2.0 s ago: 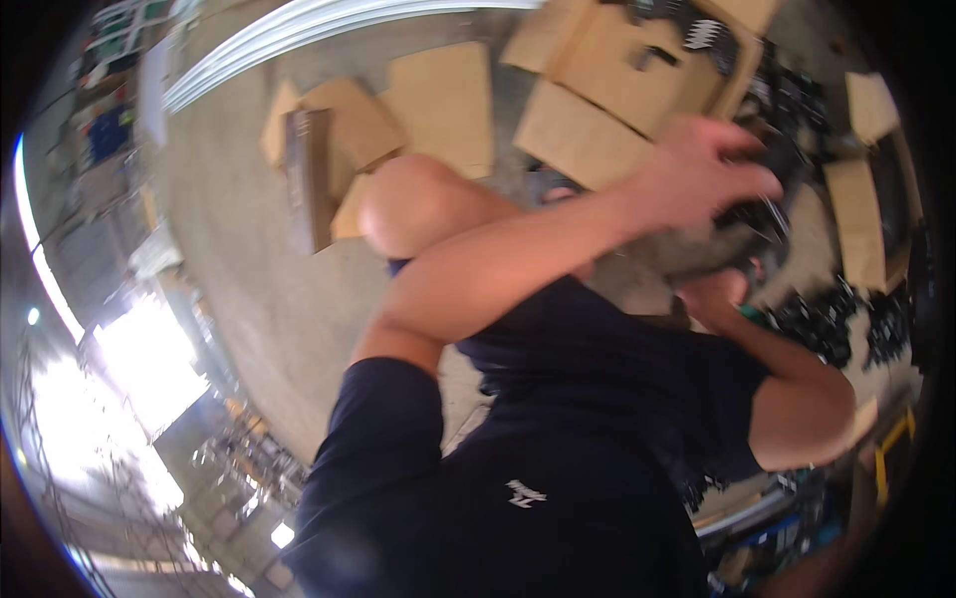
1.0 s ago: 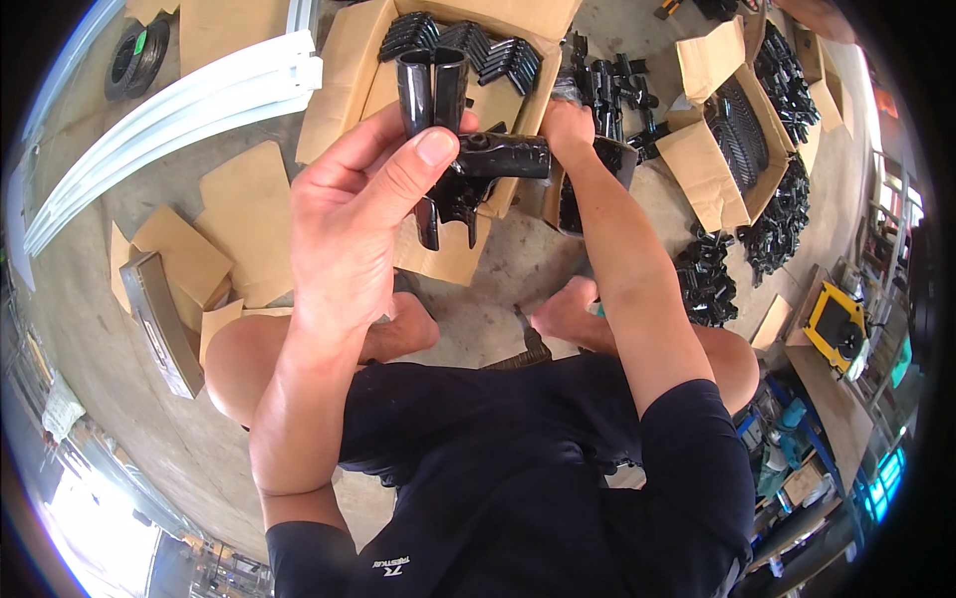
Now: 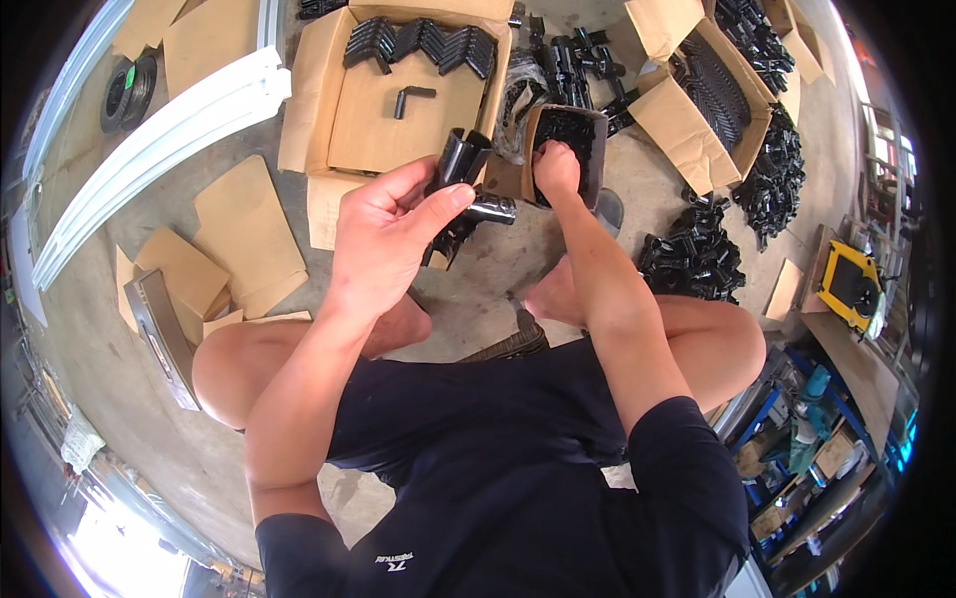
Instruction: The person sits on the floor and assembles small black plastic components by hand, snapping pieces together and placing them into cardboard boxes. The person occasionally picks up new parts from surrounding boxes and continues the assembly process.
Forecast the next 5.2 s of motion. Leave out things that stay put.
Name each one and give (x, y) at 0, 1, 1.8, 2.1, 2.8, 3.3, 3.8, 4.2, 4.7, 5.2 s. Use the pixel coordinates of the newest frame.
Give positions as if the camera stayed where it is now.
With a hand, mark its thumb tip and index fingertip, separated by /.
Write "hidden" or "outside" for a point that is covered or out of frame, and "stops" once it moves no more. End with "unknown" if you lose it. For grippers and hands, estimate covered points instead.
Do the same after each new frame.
black T-shaped pipe connector: (466, 191) (480, 171) (489, 176) (484, 165) (486, 165) (501, 176) (500, 185) (503, 193) (480, 186) (488, 188)
left hand: (467, 195)/(465, 164) (467, 198)/(462, 175) (476, 200)/(474, 164) (470, 201)/(474, 164) (478, 189)/(468, 156) (508, 196)/(504, 155) (498, 189)/(482, 158) (492, 181)/(485, 155) (463, 155)/(469, 143) (476, 170)/(476, 147)
right hand: (533, 153)/(542, 154) (485, 184)/(494, 184) (506, 194)/(511, 159) (485, 193)/(484, 173) (511, 171)/(512, 141) (521, 180)/(507, 139) (509, 173)/(498, 157) (522, 166)/(511, 164) (552, 160)/(540, 140) (532, 164)/(525, 157)

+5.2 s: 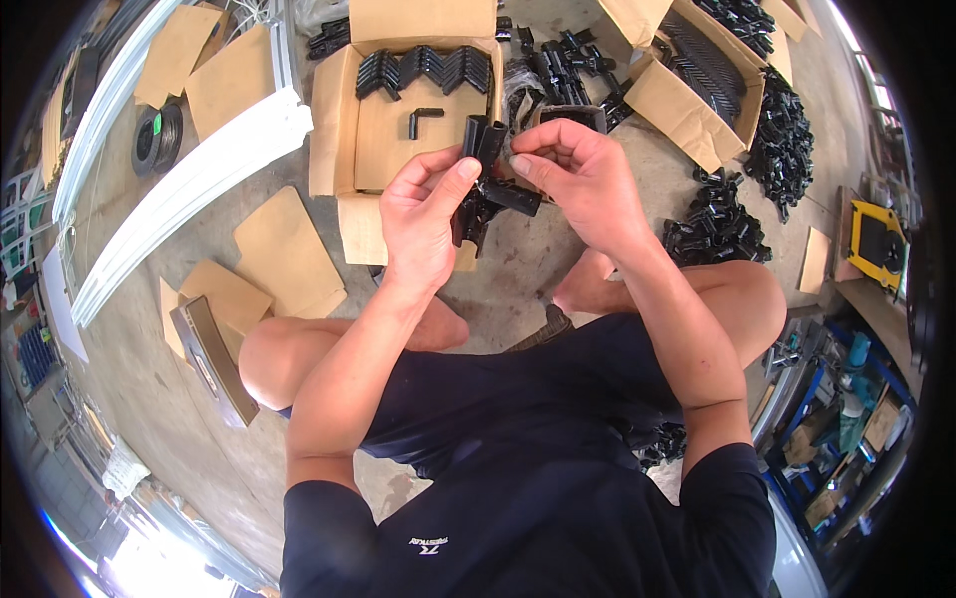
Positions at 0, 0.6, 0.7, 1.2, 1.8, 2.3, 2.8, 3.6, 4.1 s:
left hand: (470, 167)/(469, 149) (468, 180)/(462, 160) (462, 182)/(458, 161) (458, 181)/(460, 165) (464, 185)/(462, 166) (469, 182)/(462, 162) (473, 184)/(466, 164) (475, 188)/(468, 168) unknown
right hand: (517, 155)/(511, 151) (505, 172)/(500, 166) (505, 177)/(499, 168) (503, 178)/(497, 175) (500, 179)/(498, 180) (505, 182)/(510, 180) stops

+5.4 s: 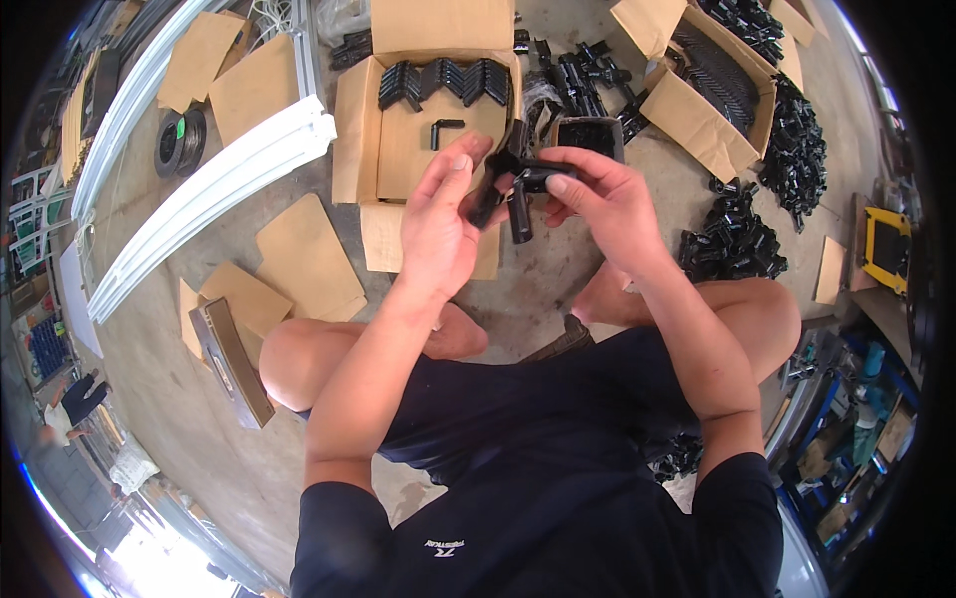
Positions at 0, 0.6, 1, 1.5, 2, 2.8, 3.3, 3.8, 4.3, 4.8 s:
black T-shaped pipe connector: (512, 173) (539, 197) (548, 211) (554, 220) (555, 214) (540, 210) (515, 167) (525, 164) (510, 144) (514, 178)
left hand: (466, 159)/(487, 143) (523, 219)/(529, 170) (537, 236)/(535, 193) (532, 236)/(542, 203) (547, 239)/(554, 202) (537, 211)/(542, 188) (513, 168)/(523, 157) (522, 163)/(525, 155) (501, 156)/(508, 143) (515, 198)/(504, 181)
right hand: (549, 182)/(538, 158) (572, 183)/(551, 179) (551, 236)/(547, 191) (554, 237)/(551, 199) (558, 220)/(554, 188) (589, 131)/(579, 130) (587, 195)/(594, 192) (588, 189)/(594, 189) (597, 138)/(592, 130) (594, 116)/(579, 115)

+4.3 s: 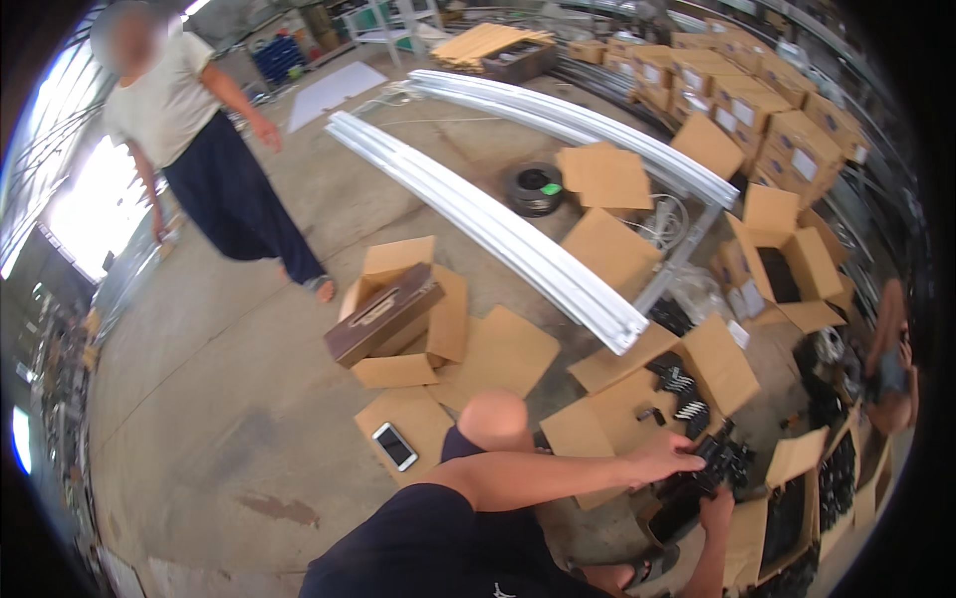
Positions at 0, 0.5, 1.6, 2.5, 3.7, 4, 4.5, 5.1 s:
black T-shaped pipe connector: (707, 463) (691, 478) (710, 489) (697, 457) (701, 459) (699, 459) (696, 464) (695, 476)
left hand: (701, 465)/(703, 462) (683, 486)/(683, 475) (699, 504)/(712, 487) (690, 468)/(696, 443) (684, 469)/(695, 450) (684, 470)/(695, 451) (680, 474)/(692, 456) (683, 478)/(689, 467)
right hand: (709, 500)/(712, 493) (745, 486)/(740, 480) (713, 495)/(724, 482) (742, 482)/(743, 472) (698, 476)/(706, 460) (697, 478)/(705, 461) (693, 487)/(702, 467) (703, 482)/(707, 468)

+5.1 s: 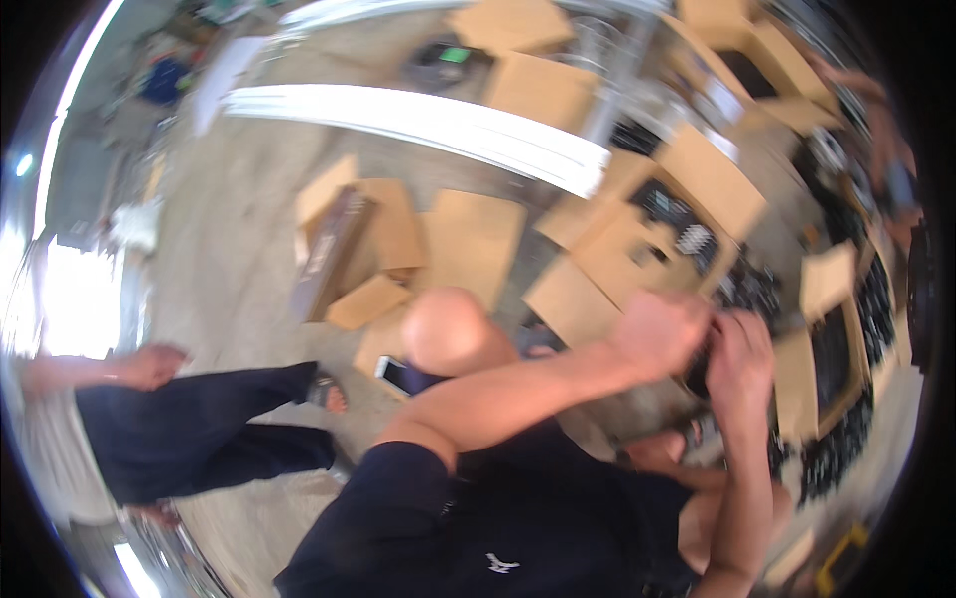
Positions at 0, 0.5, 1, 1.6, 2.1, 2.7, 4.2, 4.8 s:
black T-shaped pipe connector: (708, 329) (724, 317) (720, 319) (710, 314) (710, 313) (257, 137) (733, 295) (728, 298)
left hand: (694, 333)/(697, 318) (705, 327)/(705, 306) (700, 331)/(697, 312) (693, 333)/(694, 311) (693, 329)/(695, 301) (262, 123)/(255, 139) (708, 310)/(723, 277) (710, 320)/(720, 286)
right hand: (721, 336)/(721, 317) (728, 326)/(731, 314) (722, 331)/(725, 319) (716, 333)/(718, 319) (724, 328)/(729, 316) (752, 389)/(766, 381) (735, 330)/(747, 313) (728, 337)/(730, 306)

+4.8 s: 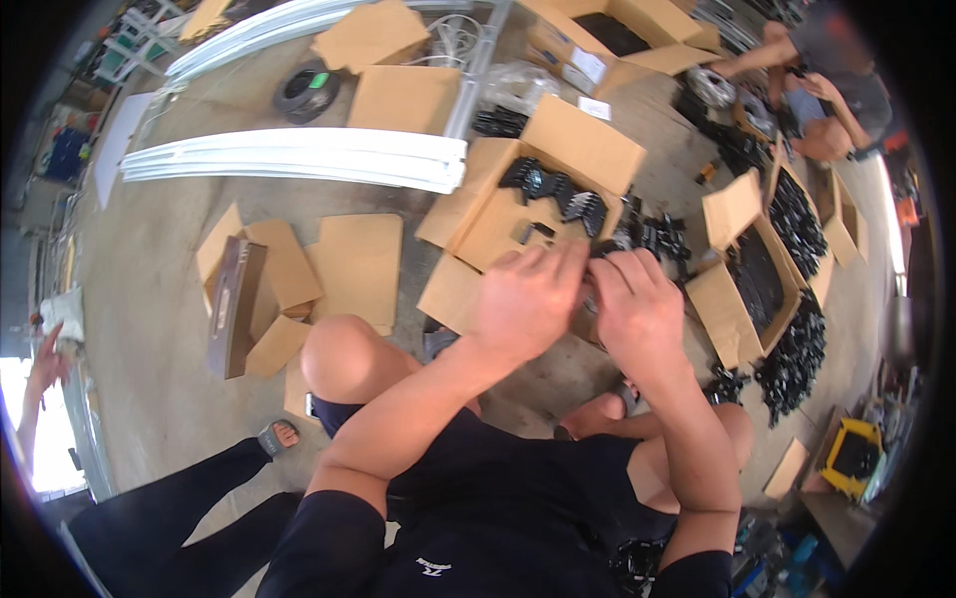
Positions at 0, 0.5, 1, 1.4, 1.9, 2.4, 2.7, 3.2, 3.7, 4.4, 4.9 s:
black T-shaped pipe connector: (595, 257) (603, 264) (597, 266) (599, 267) (609, 273) (595, 273) (597, 265) (591, 264) (562, 251) (600, 272) (527, 214)
left hand: (581, 285)/(580, 247) (586, 285)/(584, 249) (603, 294)/(594, 255) (401, 151)/(414, 150) (603, 298)/(597, 250) (601, 295)/(593, 251) (600, 288)/(592, 257) (596, 284)/(588, 262) (547, 241)/(538, 218) (576, 270)/(567, 245) (495, 191)/(496, 170)
right hand: (606, 297)/(597, 265) (595, 271)/(597, 238) (615, 267)/(615, 240) (632, 259)/(630, 233) (641, 266)/(639, 240) (620, 264)/(620, 240) (616, 260)/(617, 238) (613, 263)/(611, 238) (639, 259)/(631, 225) (614, 259)/(616, 227) (621, 263)/(625, 263)

